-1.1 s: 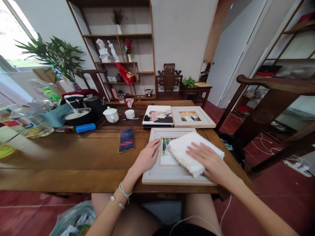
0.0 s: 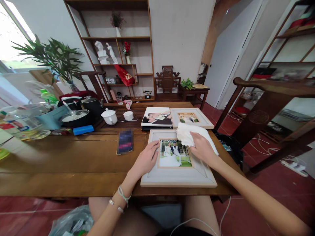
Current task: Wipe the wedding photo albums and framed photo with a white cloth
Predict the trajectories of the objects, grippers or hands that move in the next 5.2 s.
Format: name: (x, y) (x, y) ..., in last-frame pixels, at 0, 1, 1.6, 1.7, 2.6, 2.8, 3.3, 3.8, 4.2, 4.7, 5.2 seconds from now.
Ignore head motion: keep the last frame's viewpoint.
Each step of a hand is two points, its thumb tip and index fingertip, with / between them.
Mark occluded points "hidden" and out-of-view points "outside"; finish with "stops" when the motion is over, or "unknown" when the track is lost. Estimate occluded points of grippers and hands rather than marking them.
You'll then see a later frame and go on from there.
white cloth: (196, 138) (195, 142) (195, 151) (195, 139) (178, 163) (174, 173) (200, 176) (201, 156) (193, 133) (198, 158) (189, 132)
right hand: (193, 146)/(187, 134) (190, 152)/(180, 143) (193, 166)/(178, 151) (191, 149)/(180, 137) (165, 175)/(163, 156) (154, 188)/(154, 167) (199, 193)/(182, 175) (213, 162)/(202, 149) (195, 141)/(184, 132) (196, 175)/(182, 159) (184, 136)/(179, 128)

